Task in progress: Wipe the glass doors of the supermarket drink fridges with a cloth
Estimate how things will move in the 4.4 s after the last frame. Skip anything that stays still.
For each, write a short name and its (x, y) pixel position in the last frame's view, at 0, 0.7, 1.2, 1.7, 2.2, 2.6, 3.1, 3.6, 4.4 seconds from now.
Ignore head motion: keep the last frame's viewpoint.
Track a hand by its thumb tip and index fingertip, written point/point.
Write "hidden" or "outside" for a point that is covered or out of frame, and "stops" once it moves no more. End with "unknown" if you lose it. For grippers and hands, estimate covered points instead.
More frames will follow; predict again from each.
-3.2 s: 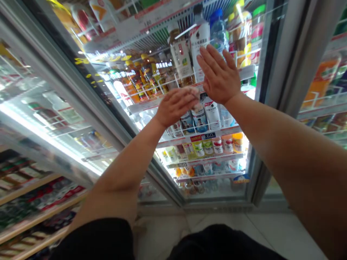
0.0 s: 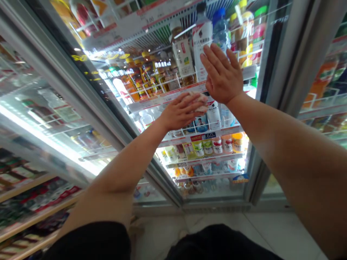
crumpled beige patterned cloth: (196, 103) (181, 84) (162, 29) (154, 31) (208, 67) (217, 56) (196, 98) (191, 111) (196, 77)
left hand: (194, 120)/(206, 114) (186, 103)/(194, 87) (184, 65)/(181, 34) (176, 59)/(169, 33) (215, 82)/(216, 40) (178, 91)/(170, 57) (168, 82)/(164, 53) (170, 85)/(164, 52) (169, 81)/(165, 55)
right hand: (208, 80)/(199, 55) (208, 83)/(198, 57) (208, 82)/(198, 56) (206, 85)/(199, 55) (203, 87)/(201, 52) (210, 72)/(212, 41) (196, 108)/(186, 95) (194, 114)/(181, 109) (194, 86)/(183, 74)

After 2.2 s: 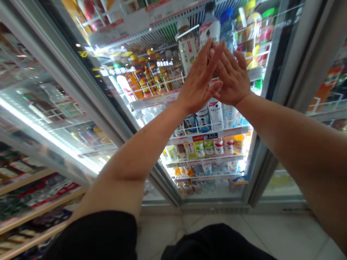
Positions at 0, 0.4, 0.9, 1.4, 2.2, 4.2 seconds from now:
crumpled beige patterned cloth: (215, 66) (225, 55) (201, 97) (196, 111) (202, 76) outside
left hand: (222, 82)/(225, 38) (183, 90)/(178, 54) (173, 80)/(171, 50) (176, 83)/(171, 50) (174, 79)/(172, 53) (176, 84)/(171, 54)
right hand: (209, 86)/(209, 51) (217, 71)/(221, 40) (200, 107)/(191, 94) (198, 113)/(185, 108) (200, 85)/(190, 73) outside

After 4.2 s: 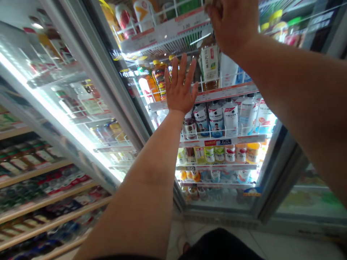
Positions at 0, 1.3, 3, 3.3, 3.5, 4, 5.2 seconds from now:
crumpled beige patterned cloth: (214, 7) (220, 97) hidden (197, 13) (197, 46) (206, 74) (210, 93)
left hand: (198, 88)/(197, 60) (201, 95)/(198, 58) (198, 91)/(199, 61) (198, 89)/(195, 58) (198, 89)/(195, 60) (198, 103)/(206, 74) (212, 105)/(230, 87)
right hand: (209, 9)/outside (219, 110)/(210, 97) unknown

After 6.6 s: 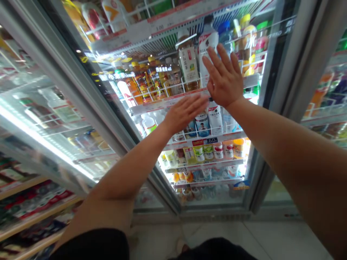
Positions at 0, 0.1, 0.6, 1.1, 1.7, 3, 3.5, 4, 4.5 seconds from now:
crumpled beige patterned cloth: (196, 103) (183, 84) (181, 66) (188, 64) (185, 52) (189, 61) (196, 87) (196, 119) (193, 95)
left hand: (194, 110)/(210, 101) (188, 99)/(201, 84) (184, 88)/(199, 74) (192, 78)/(203, 66) (183, 65)/(194, 53) (187, 73)/(200, 61) (199, 108)/(208, 104) (199, 120)/(204, 119) (192, 101)/(203, 92)
right hand: (211, 77)/(201, 57) (211, 78)/(202, 56) (211, 80)/(201, 55) (209, 82)/(201, 57) (207, 87)/(201, 57) (218, 70)/(215, 44) (218, 70)/(215, 43) (219, 71)/(213, 43) (218, 69)/(216, 45)

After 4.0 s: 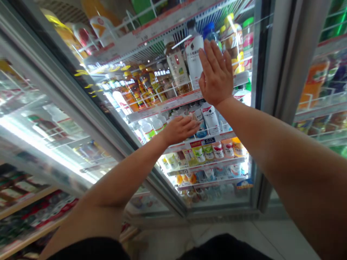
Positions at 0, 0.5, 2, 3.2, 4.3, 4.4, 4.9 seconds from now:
crumpled beige patterned cloth: (189, 123) (182, 100) (148, 55) (189, 84) (173, 105) (174, 120) (169, 94)
left hand: (191, 124)/(196, 122) (182, 105)/(192, 96) (175, 83)/(165, 57) (171, 100)/(166, 74) (155, 97)/(149, 76) stops
right hand: (203, 75)/(195, 49) (203, 73)/(198, 50) (204, 73)/(200, 50) (193, 90)/(182, 78) (177, 124)/(168, 125) (178, 127)/(171, 128) (172, 105)/(163, 103)

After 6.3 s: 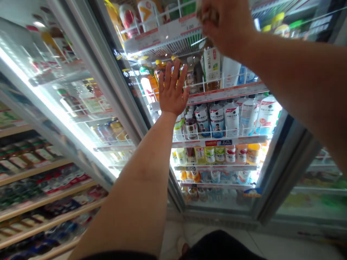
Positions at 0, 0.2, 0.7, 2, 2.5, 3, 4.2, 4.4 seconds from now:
crumpled beige patterned cloth: (210, 18) (208, 18) (211, 52) (210, 89) (197, 30) (193, 27) (216, 80) (201, 92)

